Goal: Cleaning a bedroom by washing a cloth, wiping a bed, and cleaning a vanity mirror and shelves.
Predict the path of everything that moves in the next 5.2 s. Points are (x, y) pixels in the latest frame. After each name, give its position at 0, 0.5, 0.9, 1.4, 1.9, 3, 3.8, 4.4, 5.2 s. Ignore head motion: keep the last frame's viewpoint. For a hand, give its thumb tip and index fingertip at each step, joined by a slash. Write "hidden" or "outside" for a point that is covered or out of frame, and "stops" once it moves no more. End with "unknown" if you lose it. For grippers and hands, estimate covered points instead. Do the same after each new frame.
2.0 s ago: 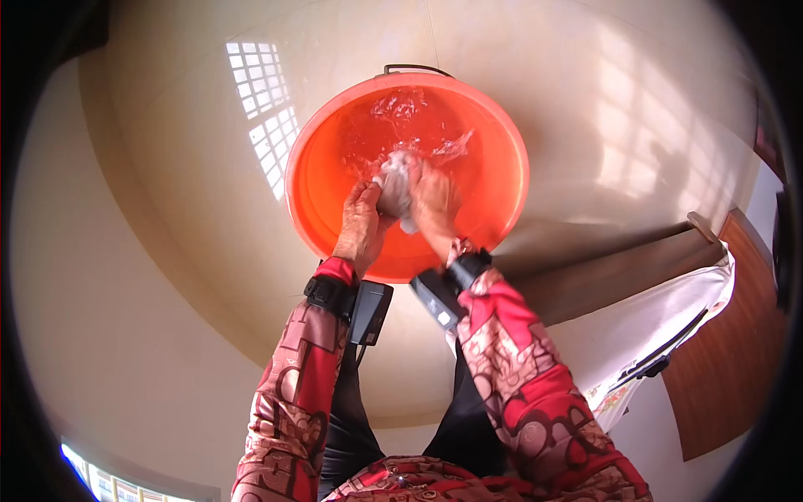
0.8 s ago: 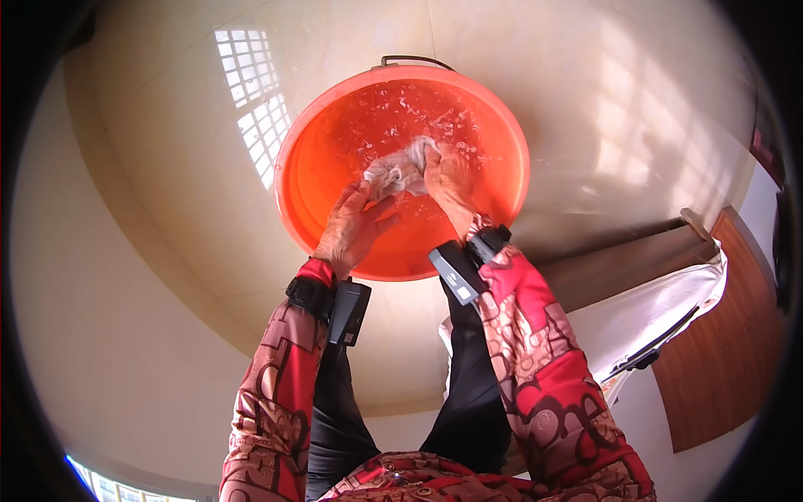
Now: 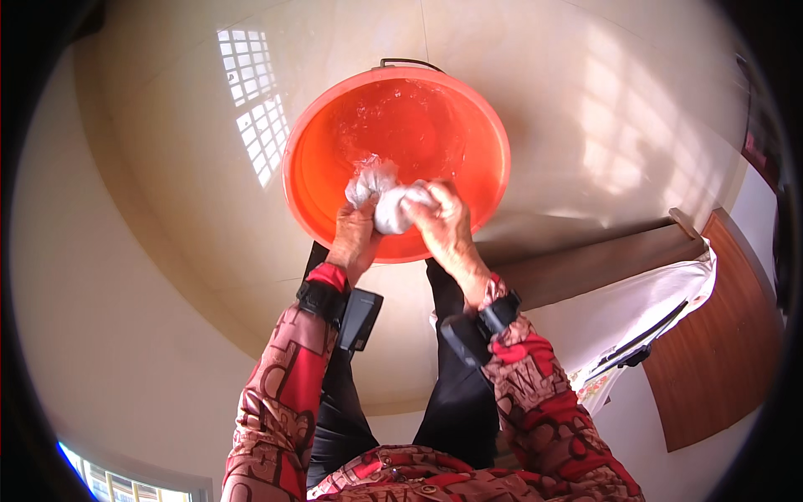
white cleaning cloth: (389, 201) (404, 197) (415, 207) (422, 243) (450, 241) hidden (614, 340) (705, 267) (628, 330)
left hand: (376, 190)/(381, 181) (441, 227)/(431, 189) (430, 241)/(433, 236) (445, 262)/(447, 255) (466, 289)/(458, 284) (411, 250)/(390, 230) (612, 352)/(596, 304) (726, 243)/(700, 242) (702, 161)/(681, 158)
right hand: (402, 208)/(413, 197) (394, 169)/(398, 158) (456, 133)/(431, 133) (399, 178)/(399, 182) (496, 151)/(437, 165) (378, 196)/(399, 185) (642, 323)/(646, 232) (718, 263)/(709, 230) (627, 332)/(627, 329)

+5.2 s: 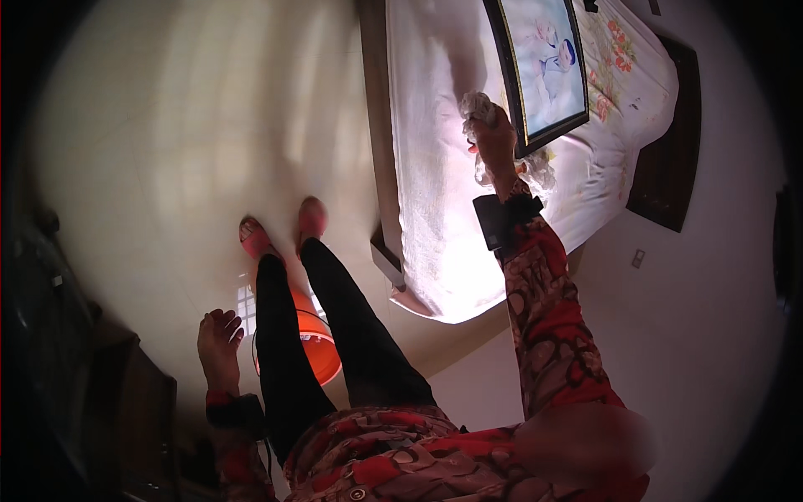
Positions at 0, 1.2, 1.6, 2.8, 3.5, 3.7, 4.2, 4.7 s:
white cleaning cloth: (476, 113) (426, 241) (436, 321) outside outside outside outside outside
floral bed sheet: (558, 169) (558, 169) (558, 169) (558, 169) (558, 169) (558, 169) outside outside
left hand: (206, 316)/(220, 312) (412, 197)/(398, 184) (451, 145)/(424, 134) outside unknown
right hand: (474, 123)/(476, 107) (421, 250)/(423, 239) (438, 316)/(436, 319) outside outside outside outside outside

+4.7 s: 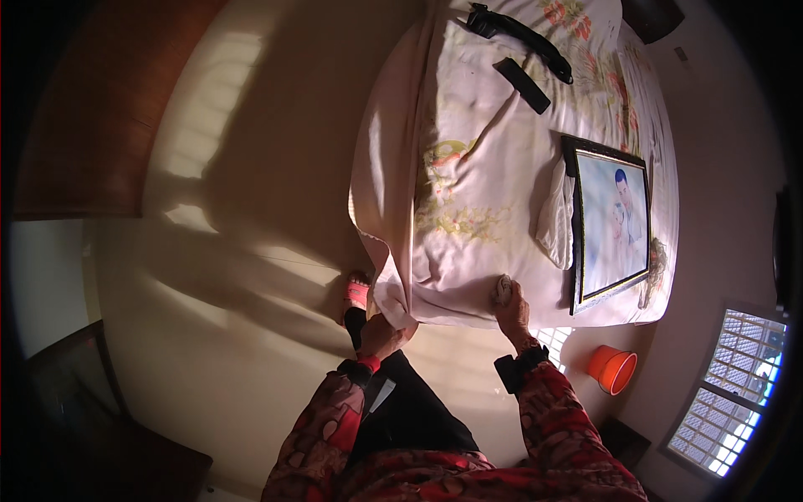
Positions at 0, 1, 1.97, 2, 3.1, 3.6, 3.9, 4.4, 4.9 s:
white cleaning cloth: (502, 290) (484, 215) (468, 72) (470, 76) (496, 171) stops
floral bed sheet: (521, 163) (500, 152) (500, 152) (500, 152) (482, 133) (486, 143) (471, 148) (505, 138) (495, 135)
left hand: (405, 323)/(402, 317) (343, 236)/(340, 238) (394, 91)/(396, 94) (397, 95)/(396, 98) (442, 63)/(432, 62) (462, 75)/(453, 75) (457, 77)/(443, 70) (366, 133)/(388, 141) (444, 115)/(460, 122)
right hand: (494, 301)/(508, 283) (479, 241)/(493, 225) (452, 91)/(463, 77) (456, 99)/(471, 87) (399, 308)/(383, 306) (461, 338)/(455, 336) (352, 282)/(356, 311) (318, 348)/(313, 335) (491, 333)/(485, 332)

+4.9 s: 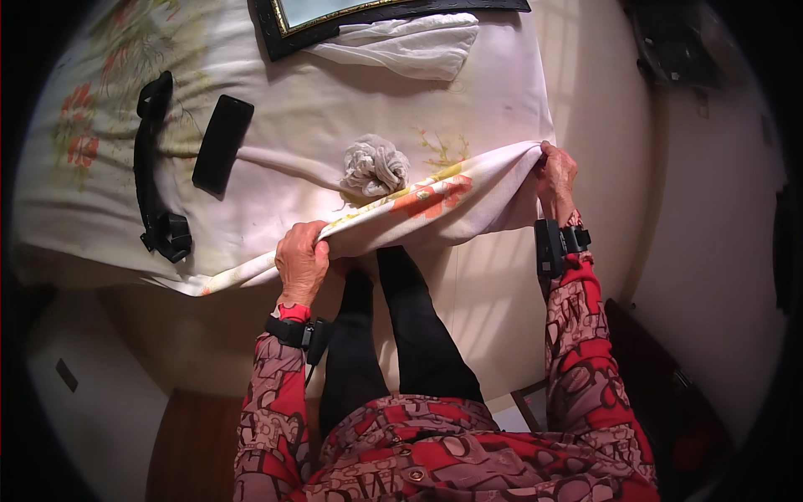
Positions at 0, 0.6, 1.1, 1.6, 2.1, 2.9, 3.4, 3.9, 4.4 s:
white cleaning cloth: (374, 168) (370, 168) (234, 241) (326, 202) (326, 169) (290, 122) (427, 55) (220, 11) (116, 257)
floral bed sheet: (289, 138) (251, 140) (180, 111) stops
black waist bag: (147, 169) (147, 169) (147, 169) (147, 169) (114, 181) hidden (229, 84) (134, 192) (134, 192)
left hand: (325, 245)/(324, 224) (350, 267)/(339, 245) (332, 295)/(322, 277) (222, 269)/(207, 262) (127, 216)/(126, 217) (71, 122)/(70, 121) (299, 189)/(280, 166) (150, 180)/(126, 152) (102, 207)/(90, 175)
right hand: (546, 142)/(546, 150) (395, 180)/(391, 138) (250, 254)/(229, 243) (329, 209)/(337, 175) (316, 170)/(320, 145) (292, 130)/(294, 108) (450, 87)/(462, 35) (227, 5)/outside (118, 249)/(113, 242)

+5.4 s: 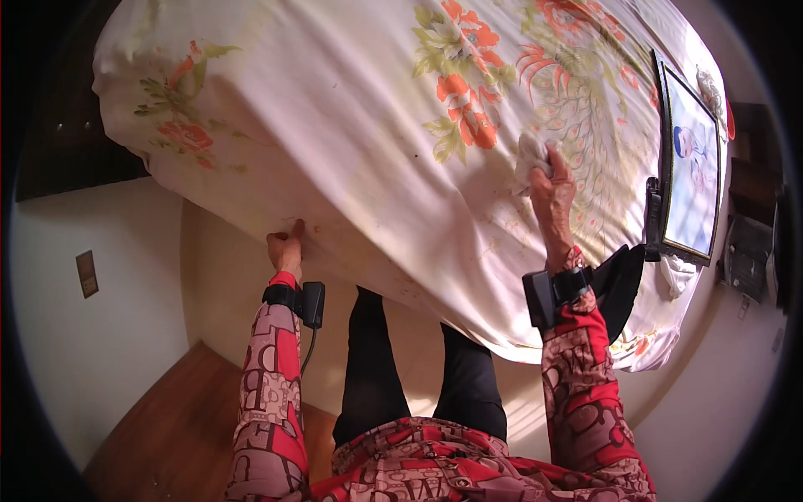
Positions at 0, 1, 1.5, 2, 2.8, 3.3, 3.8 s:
white cleaning cloth: (533, 158) (472, 170) (410, 166) (462, 236) (432, 196) (461, 230) (488, 289)
floral bed sheet: (401, 151) (387, 151) (386, 145) (395, 150) (393, 150) (400, 155) (370, 172)
left hand: (297, 222)/(284, 234) (318, 216)/(314, 218) (353, 203)/(351, 199) (341, 209)/(340, 212) (333, 216)/(332, 217) (331, 216)/(330, 220) (266, 225)/(265, 235)
right hand: (528, 170)/(531, 146) (480, 190)/(489, 157) (423, 195)/(421, 158) (480, 238)/(486, 219) (433, 191)/(442, 190) (469, 227)/(466, 213) (497, 287)/(503, 276)

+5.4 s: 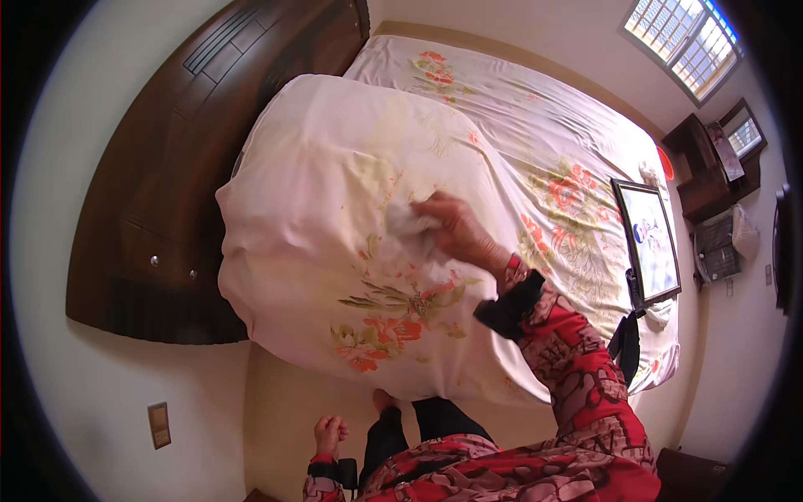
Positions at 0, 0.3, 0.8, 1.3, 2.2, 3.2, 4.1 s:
white cleaning cloth: (412, 228) (480, 147) (439, 172) (438, 126) (324, 160) (269, 191) (260, 279)
floral bed sheet: (477, 226) (477, 226) (477, 226) (477, 226) (477, 226) (408, 230) (416, 235)
left hand: (338, 418)/(339, 422) (326, 467)/(328, 473) (327, 457)/(330, 462) (336, 486)/(337, 491) (308, 430)/(310, 434) (246, 249)/(248, 246) (213, 250)/(218, 253)
right hand: (432, 229)/(414, 208) (479, 141)/(475, 131) (457, 170)/(441, 152) (444, 118)/(437, 114) (330, 165)/(312, 154) (275, 186)/(258, 172) (268, 296)/(256, 271)

